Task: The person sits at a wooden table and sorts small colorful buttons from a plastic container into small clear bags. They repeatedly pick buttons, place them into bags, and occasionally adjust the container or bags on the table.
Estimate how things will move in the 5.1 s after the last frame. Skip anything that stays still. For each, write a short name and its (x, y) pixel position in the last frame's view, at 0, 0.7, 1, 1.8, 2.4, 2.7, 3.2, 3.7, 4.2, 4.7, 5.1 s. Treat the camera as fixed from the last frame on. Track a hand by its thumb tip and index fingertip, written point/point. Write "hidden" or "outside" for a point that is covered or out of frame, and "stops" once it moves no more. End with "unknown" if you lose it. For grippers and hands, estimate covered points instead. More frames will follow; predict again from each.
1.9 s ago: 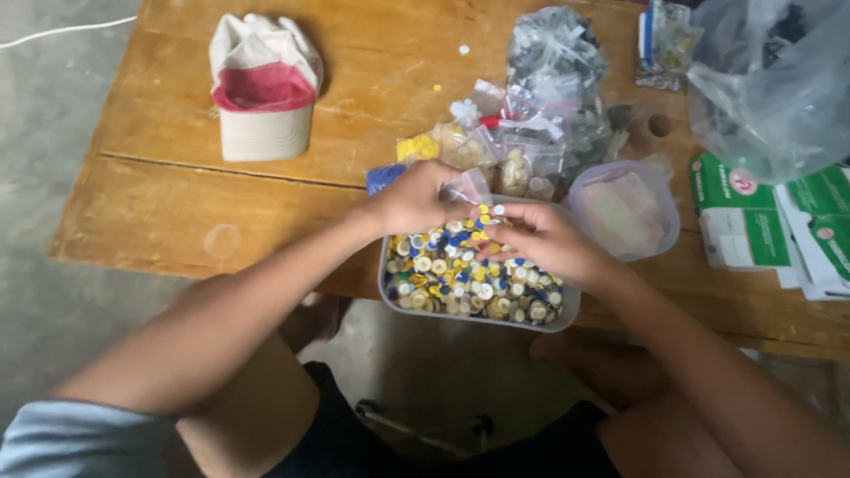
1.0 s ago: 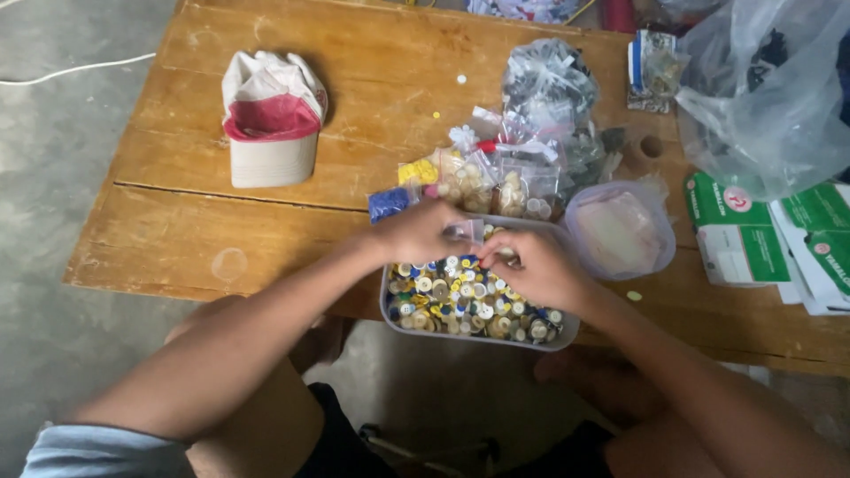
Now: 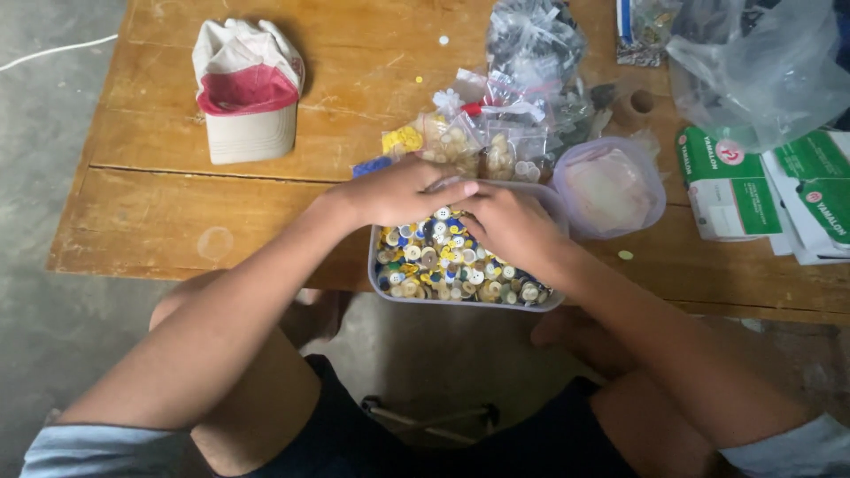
small clear zip bag with yellow buttons: (446, 183) (452, 221) (447, 225) (453, 234) (449, 225) (450, 227) (447, 239) (454, 244) (452, 221) stops
left hand: (467, 187)/(455, 189) (444, 254)/(449, 226) (446, 266)/(447, 233) (448, 257)/(446, 240) (458, 250)/(454, 240) (455, 249)/(454, 242) (445, 264)/(452, 240) (443, 266)/(449, 245) (457, 240)/(453, 226) (447, 240)/(447, 226) (449, 242)/(447, 227)
right hand: (457, 215)/(460, 214) (485, 220)/(478, 206) (488, 221)/(479, 215) (475, 246)/(465, 248) (466, 253)/(459, 251) (472, 251)/(470, 242) (485, 239)/(486, 228) (472, 261)/(469, 257) (481, 241)/(482, 246) (471, 265)/(475, 270) (470, 268)/(472, 268)

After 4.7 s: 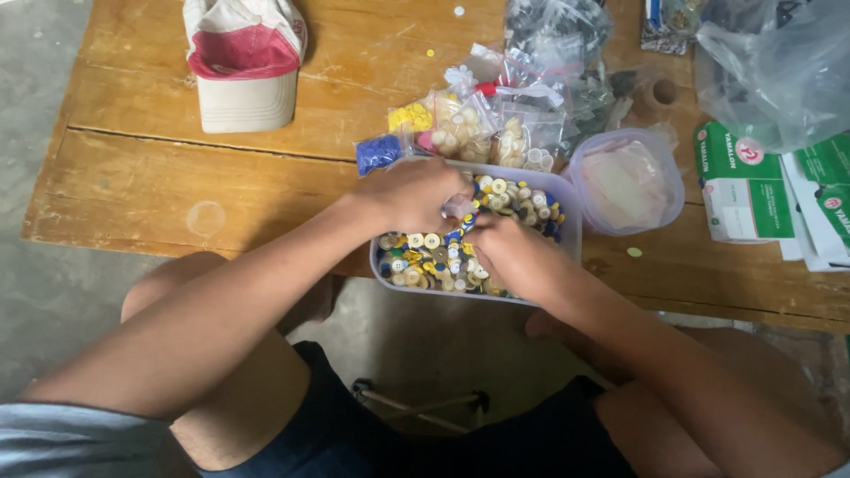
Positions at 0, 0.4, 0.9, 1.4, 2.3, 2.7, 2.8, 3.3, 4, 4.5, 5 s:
small clear zip bag with yellow buttons: (456, 208) (457, 207) (457, 198) (469, 156) (466, 145) (466, 175) (467, 177) (469, 179) (468, 178) (473, 190) (477, 185)
bunch of small yellow buttons: hidden hidden hidden (491, 177) (506, 162) (499, 167) (496, 171) (492, 174) (488, 175) (490, 184) hidden
left hand: (455, 229)/(454, 214) (456, 231)/(454, 215) (468, 220)/(470, 212) (492, 163)/(502, 153) (495, 162)/(496, 139) (484, 205)/(478, 184) (487, 209)/(477, 190) (490, 221)/(471, 186) (478, 212)/(472, 165) (483, 223)/(476, 178) (499, 212)/(483, 175)
right hand: (477, 255)/(480, 261) (474, 258)/(476, 258) (472, 247)/(468, 249) (490, 181)/(485, 171) (516, 170)/(504, 158) (511, 176)/(492, 158) (515, 181)/(491, 163) (504, 185)/(485, 163) (498, 183)/(480, 162) (511, 186)/(485, 171) (502, 196)/(475, 190)

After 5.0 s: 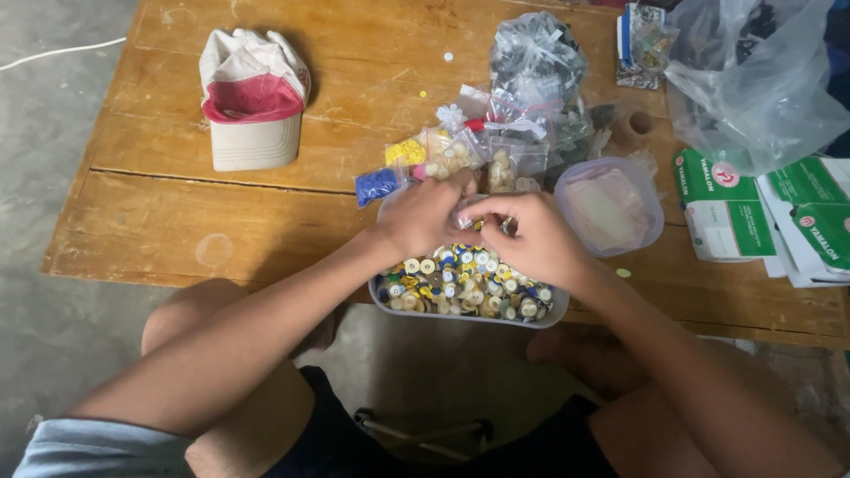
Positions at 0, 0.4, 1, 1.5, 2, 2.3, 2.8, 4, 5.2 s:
small clear zip bag with yellow buttons: (465, 215) (456, 211) (437, 230) (432, 191) (451, 229) (455, 229) (452, 225) (448, 186) (437, 211)
left hand: (487, 239)/(472, 206) (476, 233)/(467, 221) (481, 221)/(478, 232) (460, 210)/(449, 198) (446, 248)/(448, 234) (453, 240)/(448, 231) (450, 235)/(453, 231) (467, 207)/(472, 202) (466, 202)/(470, 212)
right hand: (488, 224)/(463, 219) (477, 215)/(457, 207) (489, 223)/(461, 202) (480, 243)/(475, 231) (465, 252)/(467, 240) (458, 249)/(466, 243) (459, 246)/(459, 239) (475, 220)/(470, 201) (482, 207)/(473, 191)

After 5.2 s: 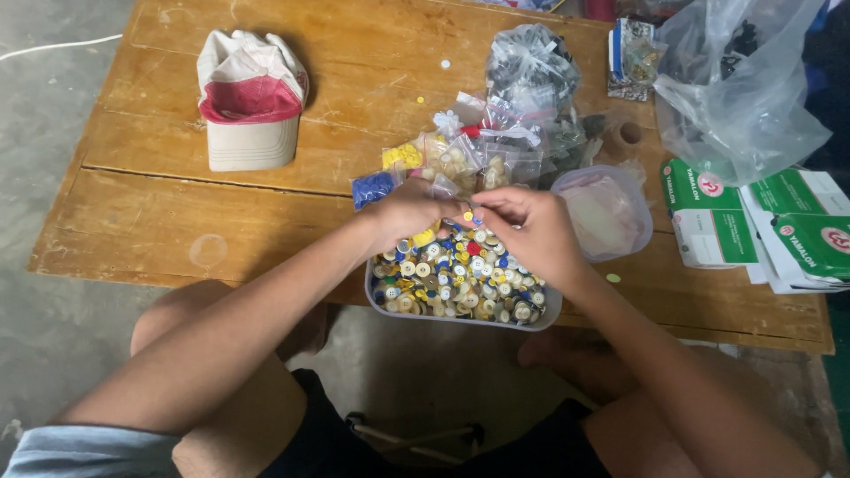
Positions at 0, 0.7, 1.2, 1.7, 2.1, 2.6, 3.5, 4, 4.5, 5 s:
small clear zip bag with yellow buttons: (436, 215) (438, 213) (432, 219) (435, 216) (438, 192) (440, 186) (447, 231) (448, 233) (447, 233) (444, 218)
left hand: (464, 207)/(467, 217) (465, 217)/(464, 222) (470, 204)/(469, 224) (475, 203)/(472, 213) (472, 198)/(470, 204) (462, 205)/(465, 207) (441, 241)/(439, 241) (440, 241)/(442, 238) (438, 242)/(443, 238) (450, 232)/(457, 227)
right hand: (480, 212)/(472, 196) (490, 219)/(475, 204) (482, 217)/(471, 204) (489, 210)/(479, 197) (491, 209)/(480, 198) (505, 239)/(496, 233) (477, 255)/(471, 247) (472, 261)/(467, 256) (474, 259)/(475, 261) (475, 251)/(469, 242)

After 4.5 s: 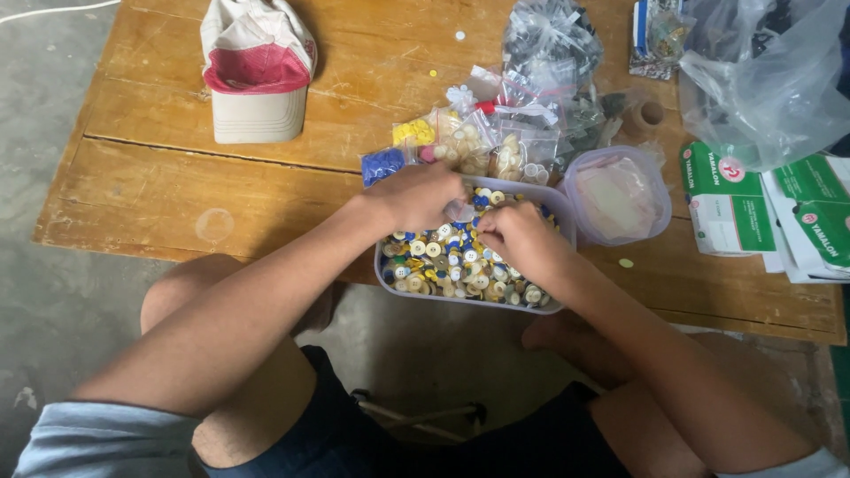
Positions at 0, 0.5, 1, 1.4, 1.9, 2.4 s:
small clear zip bag with yellow buttons: (460, 211) (457, 196) stops
left hand: (450, 221)/(455, 217) (463, 210)/(470, 205) (462, 203)/(471, 202) (461, 203)/(469, 201) (456, 205)/(463, 209) (457, 210)/(462, 206)
right hand: (485, 239)/(486, 242) (487, 231)/(482, 222) (489, 231)/(483, 223) (489, 240)/(477, 233) (483, 247)/(483, 240) (489, 239)/(491, 241)

